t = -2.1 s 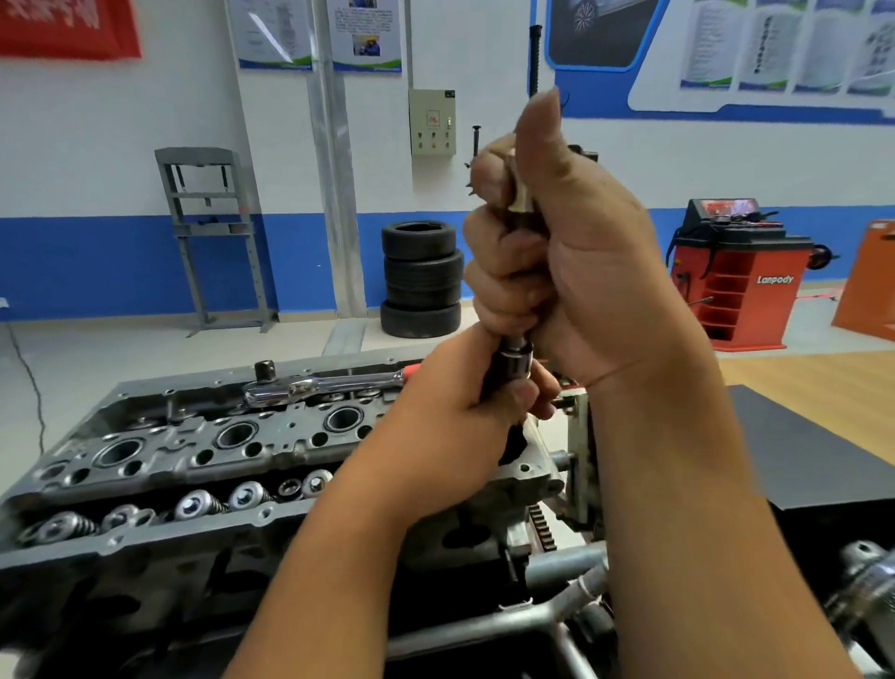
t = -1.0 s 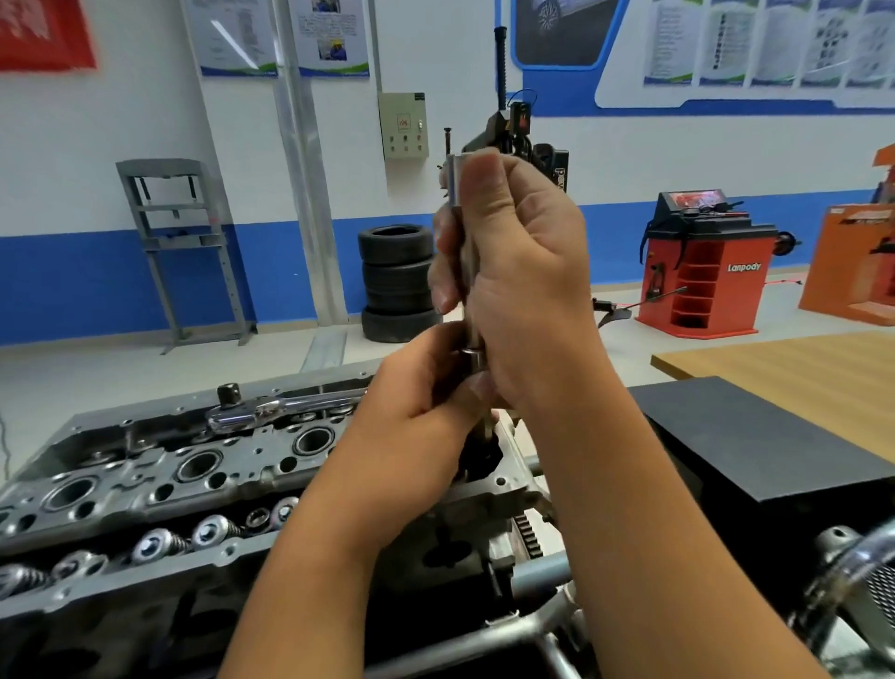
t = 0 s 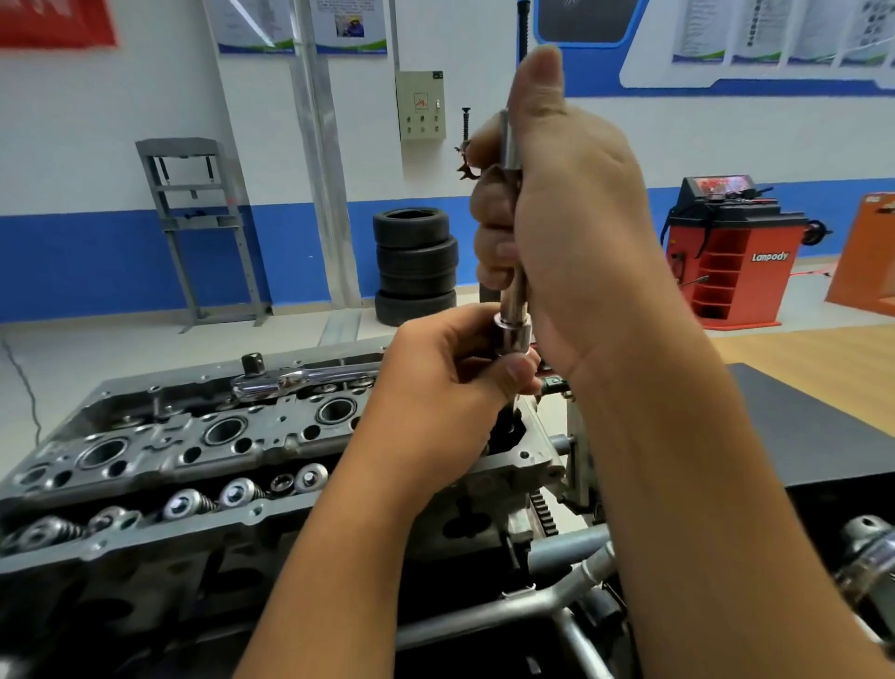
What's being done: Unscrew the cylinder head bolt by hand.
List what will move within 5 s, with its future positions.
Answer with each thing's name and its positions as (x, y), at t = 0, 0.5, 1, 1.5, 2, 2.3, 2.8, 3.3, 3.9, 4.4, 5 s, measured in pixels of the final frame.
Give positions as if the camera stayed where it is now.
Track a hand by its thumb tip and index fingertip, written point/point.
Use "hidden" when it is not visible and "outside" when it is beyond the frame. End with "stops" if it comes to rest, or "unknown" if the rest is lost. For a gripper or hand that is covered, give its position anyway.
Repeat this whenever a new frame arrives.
steel socket extension bar with bit socket: (513, 280) (503, 292) (506, 280) (519, 274) (514, 274) (506, 271) (493, 282) (487, 284) (492, 275) (498, 282) (489, 277)
left hand: (529, 362)/(546, 331) (505, 349)/(538, 335) (527, 363)/(525, 345) (535, 357)/(533, 333) (531, 348)/(536, 319) (508, 361)/(521, 323) (498, 353)/(528, 334) (504, 328)/(518, 317) (480, 336)/(518, 314) (504, 342)/(526, 317) (491, 329)/(518, 326)
right hand: (534, 71)/(476, 175) (505, 84)/(483, 164) (542, 97)/(462, 177) (572, 75)/(497, 160) (516, 101)/(500, 153) (533, 98)/(469, 148) (501, 92)/(445, 177) (408, 83)/(477, 147) (387, 109)/(442, 119) (494, 99)/(461, 183) (488, 82)/(443, 177)

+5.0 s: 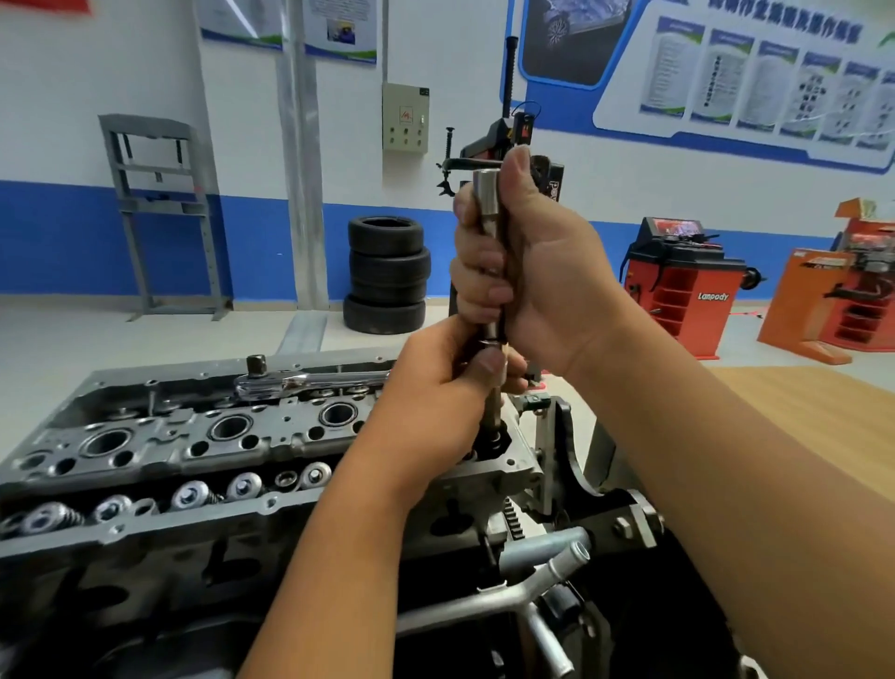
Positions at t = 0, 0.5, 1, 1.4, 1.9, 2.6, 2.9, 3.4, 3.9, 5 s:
steel socket extension bar with bit socket: (494, 308) (491, 308) (509, 312) (503, 312) (498, 311) (501, 305) (507, 304) (512, 303) (501, 296) (509, 301)
left hand: (488, 351)/(513, 351) (497, 356)/(519, 351) (511, 382)/(530, 359) (508, 385)/(522, 350) (507, 383)/(507, 342) (521, 372)/(520, 342) (500, 368)/(524, 337) (504, 358)/(527, 340) (500, 367)/(513, 338) (510, 368)/(517, 338)
right hand: (510, 151)/(468, 224) (512, 147)/(450, 207) (552, 187)/(496, 251) (478, 233)/(496, 250) (510, 231)/(472, 255) (499, 238)/(479, 252) (517, 235)/(482, 245) (493, 270)/(494, 285) (480, 286)/(497, 298) (507, 266)/(495, 291)

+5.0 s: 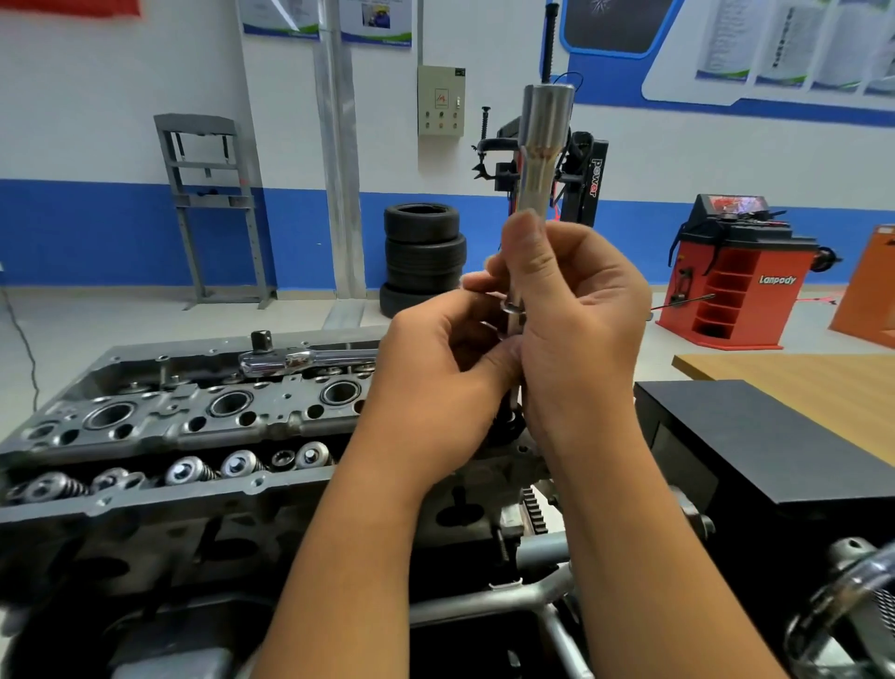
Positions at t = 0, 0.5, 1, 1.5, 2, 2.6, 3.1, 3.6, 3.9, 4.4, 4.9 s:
steel socket extension bar with bit socket: (523, 263) (541, 260) (501, 261) (520, 259) (530, 257) (516, 258) (533, 257) (527, 256) (536, 257) (540, 256) (548, 254)
left hand: (526, 342)/(534, 307) (526, 341)/(543, 307) (504, 345)/(523, 306) (520, 331)/(552, 303) (517, 327)/(554, 296) (524, 324)/(553, 300) (518, 331)/(544, 307) (534, 344)/(553, 297) (522, 337)/(540, 269) (530, 335)/(558, 316) (529, 318)/(539, 340)
right hand: (518, 219)/(505, 251) (511, 226)/(513, 252) (516, 223)/(472, 256) (547, 216)/(499, 259) (559, 229)/(504, 262) (539, 223)/(484, 258) (547, 212)/(495, 255) (527, 220)/(518, 248) (547, 213)/(525, 250) (545, 216)/(537, 250) (529, 223)/(545, 246)

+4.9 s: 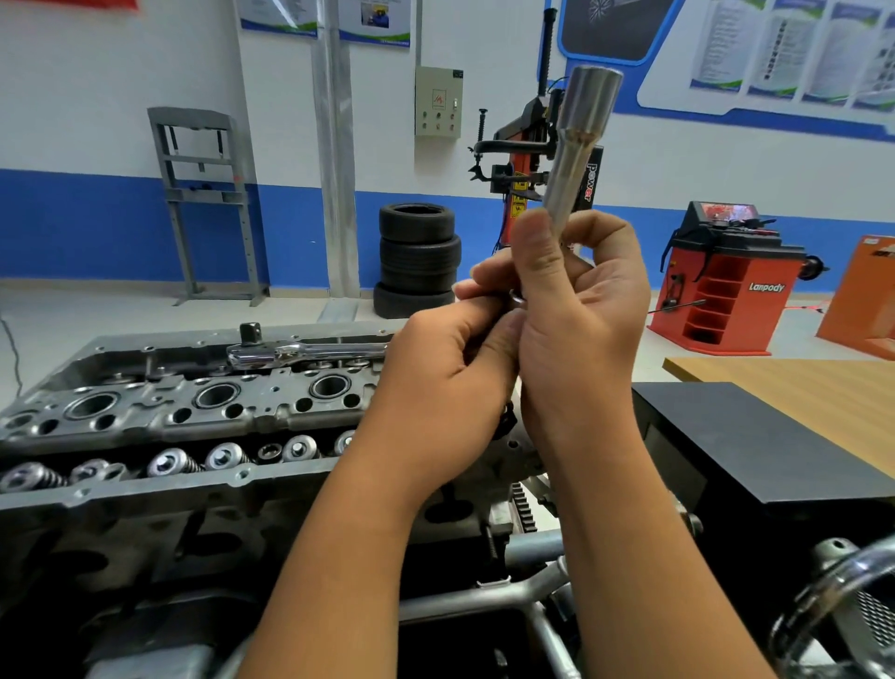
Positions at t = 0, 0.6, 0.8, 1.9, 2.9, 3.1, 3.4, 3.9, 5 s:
steel socket extension bar with bit socket: (541, 249) (522, 248) (536, 250) (508, 252) (511, 247) (509, 244) (507, 248) (519, 247) (539, 248)
left hand: (521, 313)/(530, 336) (519, 327)/(532, 280) (520, 310)/(552, 273) (501, 317)/(535, 283) (502, 315)/(530, 296) (516, 316)/(519, 290) (510, 314)/(530, 285) (520, 319)/(539, 282) (533, 331)/(539, 292)
right hand: (523, 216)/(538, 241) (529, 208)/(518, 240) (578, 204)/(508, 241) (519, 206)/(482, 248) (526, 212)/(482, 250) (498, 238)/(495, 253) (530, 227)/(473, 263) (542, 213)/(489, 255) (517, 215)/(530, 230)

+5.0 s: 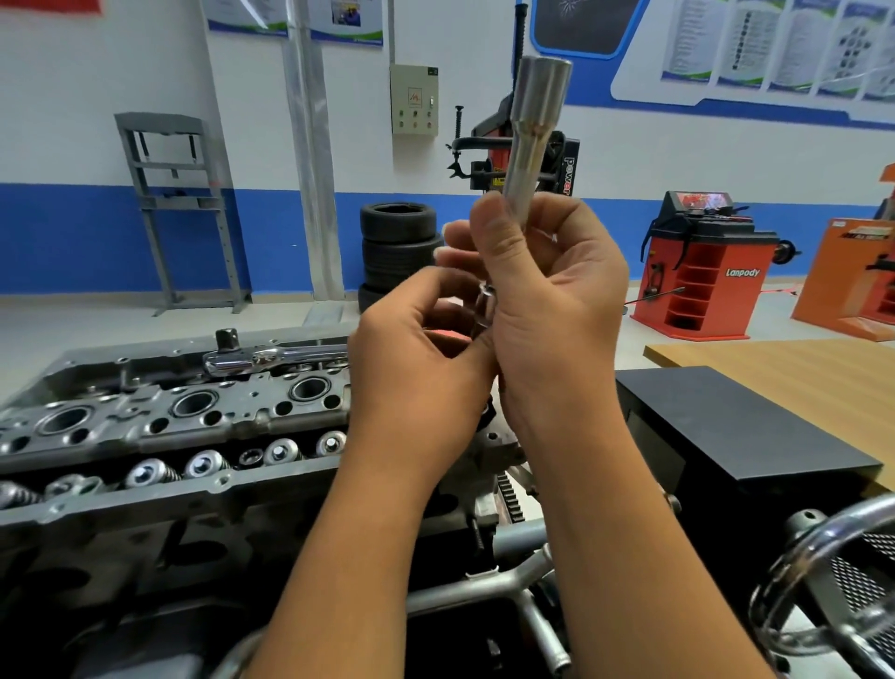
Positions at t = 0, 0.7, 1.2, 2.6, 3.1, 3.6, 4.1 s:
left hand: (506, 324)/(509, 286) (490, 310)/(520, 275) (499, 308)/(525, 303) (486, 305)/(524, 287) (492, 299)/(523, 278) (499, 309)/(520, 285) (490, 305)/(507, 286)
right hand: (482, 210)/(496, 225) (514, 193)/(486, 226) (515, 201)/(492, 229) (514, 197)/(466, 242) (505, 198)/(459, 232) (508, 191)/(474, 230) (492, 198)/(477, 226)

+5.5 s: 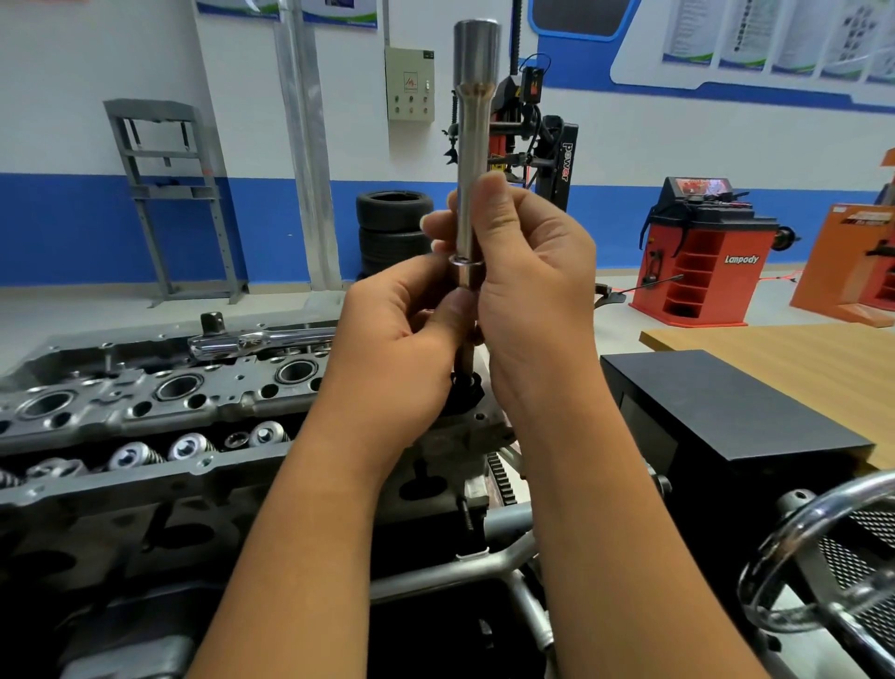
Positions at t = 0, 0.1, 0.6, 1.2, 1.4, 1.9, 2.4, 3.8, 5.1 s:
steel socket extension bar with bit socket: (468, 217) (470, 214) (472, 214) (463, 209) (465, 212) (467, 213) (469, 214) (449, 215) (483, 218)
left hand: (475, 287)/(506, 262) (486, 295)/(494, 258) (486, 295)/(485, 253) (471, 288)/(488, 255) (470, 286)/(478, 255) (471, 290)/(466, 268) (469, 300)/(474, 264) (471, 270)/(478, 255) (480, 299)/(509, 287)
right hand: (486, 182)/(451, 220) (476, 182)/(447, 218) (462, 180)/(460, 206) (463, 184)/(442, 223) (465, 182)/(442, 214) (471, 180)/(451, 219) (456, 188)/(447, 223) (440, 211)/(442, 230) (480, 195)/(477, 198)

